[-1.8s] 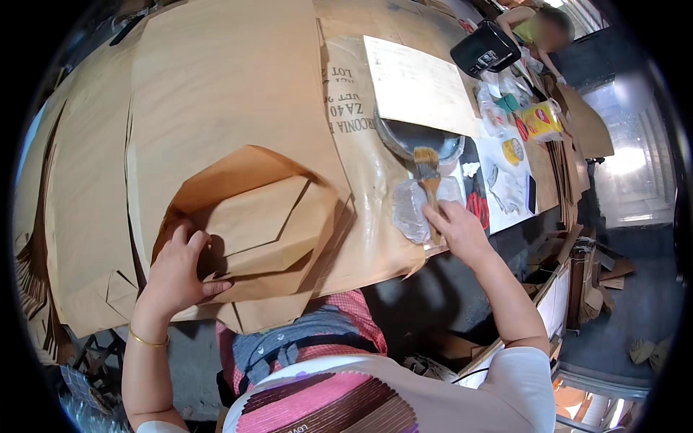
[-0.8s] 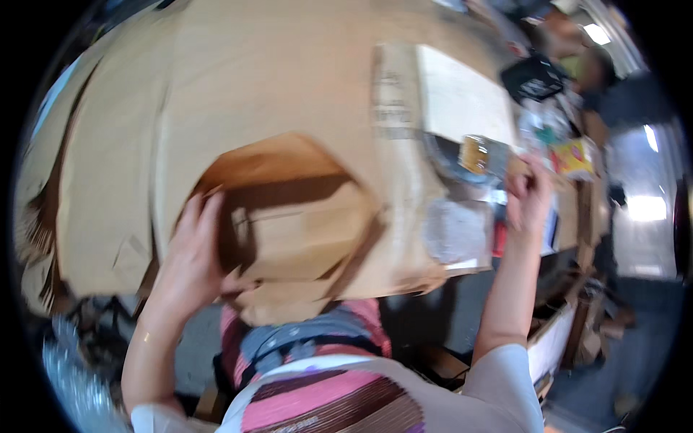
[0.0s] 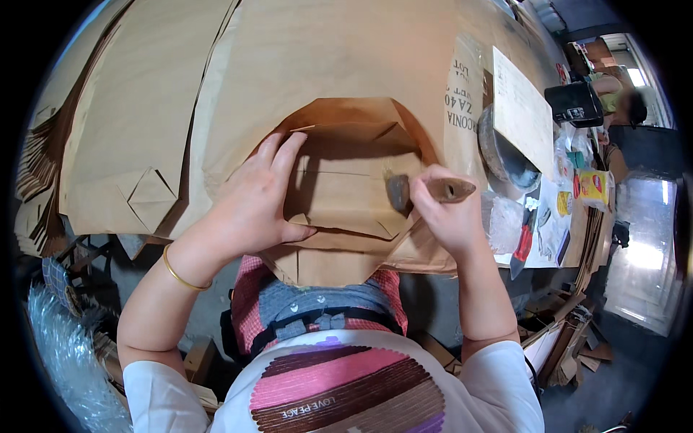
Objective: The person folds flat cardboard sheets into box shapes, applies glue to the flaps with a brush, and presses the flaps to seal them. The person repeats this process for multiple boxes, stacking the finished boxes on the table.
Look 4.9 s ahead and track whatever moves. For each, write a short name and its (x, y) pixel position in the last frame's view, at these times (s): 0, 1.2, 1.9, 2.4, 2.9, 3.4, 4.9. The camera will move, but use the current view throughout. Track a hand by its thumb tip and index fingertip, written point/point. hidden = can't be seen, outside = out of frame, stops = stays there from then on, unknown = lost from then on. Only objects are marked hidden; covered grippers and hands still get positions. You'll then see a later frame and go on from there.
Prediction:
wooden-handled glue brush: (427, 192) (326, 178) (395, 115) (388, 120) (365, 133) (391, 258) (380, 289)
brown kraft paper bag: (338, 108) (327, 115) (340, 106) (335, 120) stops
left hand: (299, 231)/(301, 135) (289, 156)/(276, 153) (297, 162)/(300, 160) (250, 144)/(232, 112) (297, 222)/(306, 175) (291, 181)/(292, 135) (286, 162)/(292, 143)
right hand: (412, 183)/(417, 185) (319, 166)/(318, 173) (424, 130)/(404, 113) (418, 129)/(397, 114) (397, 132)/(375, 118) (395, 275)/(387, 261) (378, 297)/(375, 287)

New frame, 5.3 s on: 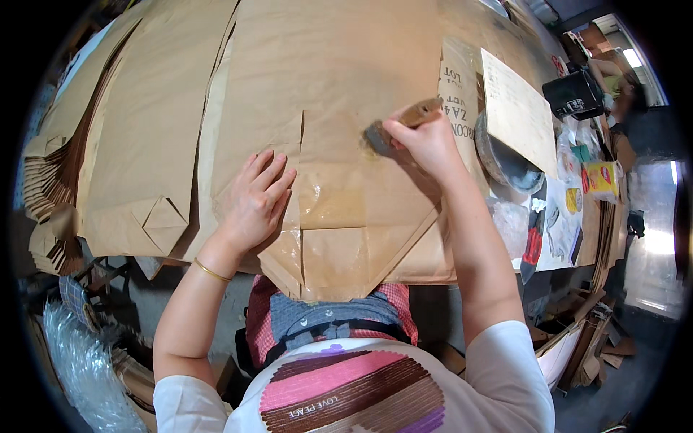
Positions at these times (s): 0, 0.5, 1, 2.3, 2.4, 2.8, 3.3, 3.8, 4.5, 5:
wooden-handled glue brush: (398, 126) (306, 127) (514, 201) (510, 208) stops
brown kraft paper bag: (334, 130) (327, 128) (338, 103) (330, 139) (331, 138) (332, 132) (328, 131) (330, 121) (245, 75) (140, 132)
left hand: (283, 190)/(290, 170) (287, 194)/(276, 183) (276, 192)/(271, 184) (265, 255)/(283, 242) (271, 264)/(288, 245) (268, 252)/(275, 239) (284, 192)/(268, 199) (311, 237)/(305, 182) (226, 192)/(229, 166) (133, 243)/(132, 224)
right hand: (388, 124)/(391, 129) (299, 129)/(307, 131) (513, 210)/(515, 184) (409, 257)/(401, 238) (385, 266)/(379, 247) (386, 257)/(392, 246) (372, 199)/(387, 205) (319, 243)/(324, 194) (360, 191)/(357, 174) (361, 186)/(356, 182)

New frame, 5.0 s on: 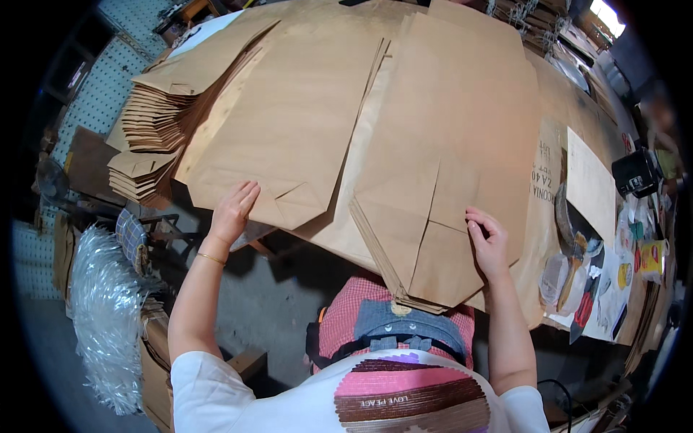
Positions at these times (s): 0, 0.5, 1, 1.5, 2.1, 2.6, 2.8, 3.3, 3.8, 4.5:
brown kraft paper bag: (295, 114) (314, 112) stops
brown kraft paper bag: (453, 152) (455, 159) (458, 172) (458, 172) (462, 171) (464, 170) (461, 168) (461, 171) (462, 179) (458, 181)
left hand: (248, 203)/(256, 186) (398, 187)/(394, 176) (385, 190)/(384, 187) (390, 211)/(399, 199) (401, 217)/(411, 178) (422, 195)/(423, 178) (412, 191)/(425, 184) (449, 170)/(440, 167) (457, 190)/(456, 187) (400, 243)/(410, 220)
right hand: (471, 222)/(468, 218) (493, 231)/(502, 214) (502, 231)/(507, 225) (497, 249)/(489, 228) (485, 236)/(487, 216) (487, 225)/(488, 215) (428, 201)/(434, 207) (474, 184)/(478, 179) (486, 268)/(493, 247) (483, 271)/(485, 244)

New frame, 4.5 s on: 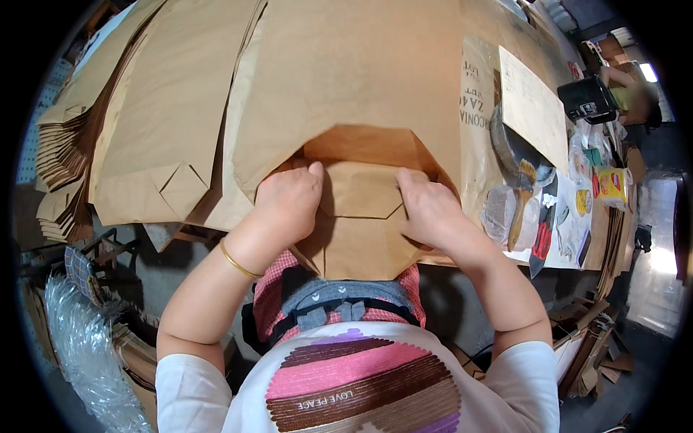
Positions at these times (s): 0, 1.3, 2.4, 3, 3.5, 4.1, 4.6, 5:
wooden-handled glue brush: (522, 198) (522, 198) (546, 195) (555, 183) (394, 184) (437, 167) (362, 176) (448, 150)
brown kraft paper bag: (355, 119) (355, 108) (361, 86) (374, 84) (354, 106) (346, 113) stops
left hand: (299, 206)/(307, 176) (277, 196)/(306, 160) (280, 236)/(286, 203) (287, 230)/(300, 137) (304, 220)/(310, 120) (308, 218)/(316, 136) (290, 215)/(281, 187) (299, 160)/(292, 163)
right hand: (408, 215)/(405, 184) (394, 242)/(391, 230) (535, 199)/(540, 194) (548, 188)/(547, 176) (388, 176)/(385, 179) (422, 162)/(424, 163) (359, 191)/(353, 171) (452, 143)/(451, 142)

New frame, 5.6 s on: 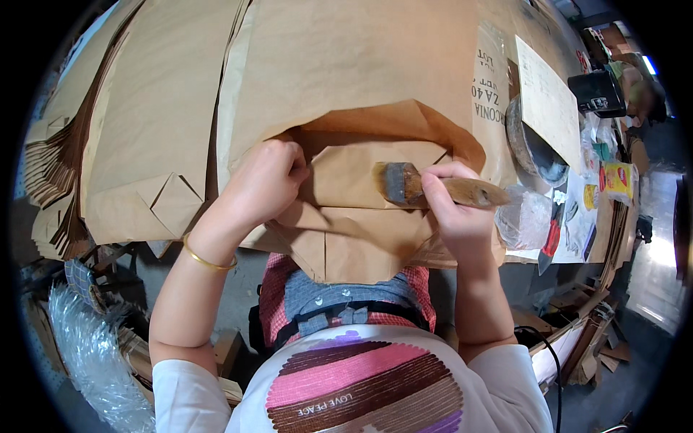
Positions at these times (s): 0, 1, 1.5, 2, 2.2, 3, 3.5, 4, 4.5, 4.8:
wooden-handled glue brush: (433, 187) (409, 161) (448, 174) (425, 108) (414, 112) (386, 142) (409, 257) (337, 236) (378, 283) (402, 274)
left hand: (301, 173)/(295, 173) (303, 150)/(295, 141) (312, 137)/(306, 130) (332, 174)/(310, 173) (339, 279)/(297, 258) (304, 181)/(313, 135) (309, 165)/(316, 122) (306, 146)/(314, 122) stops
right hand: (428, 176)/(426, 180) (393, 150)/(393, 158) (448, 160)/(447, 164) (444, 117)/(424, 100) (441, 118)/(421, 103) (413, 142)/(388, 130) (413, 267)/(405, 254) (344, 252)/(333, 236) (384, 293)/(375, 283) (397, 281)/(396, 272)

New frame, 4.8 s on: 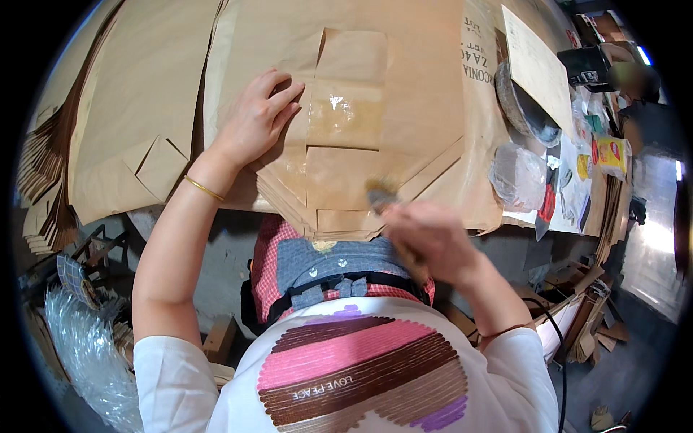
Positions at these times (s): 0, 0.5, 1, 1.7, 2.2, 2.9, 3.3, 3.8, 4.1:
wooden-handled glue brush: (398, 225) (443, 82) (358, 60) (530, 148) (533, 155) stops
brown kraft paper bag: (344, 78) (349, 58) (352, 48) (356, 33) (353, 47) (352, 63) (348, 62) (349, 62) (344, 66)
left hand: (292, 103)/(300, 83) (292, 117)/(306, 94) (295, 124)/(286, 99) (282, 121)/(283, 100) (267, 84)/(275, 68) (270, 162)/(298, 135) (283, 200)/(294, 172) (290, 143)/(275, 145) (295, 121)/(278, 130)
right hand: (394, 235)/(392, 224) (438, 76)/(435, 78) (349, 49)/(350, 51) (525, 153)/(525, 130) (419, 102)/(419, 96) (431, 178)/(414, 146) (407, 194)/(405, 178) (408, 151)/(416, 149) (393, 135)/(408, 143)

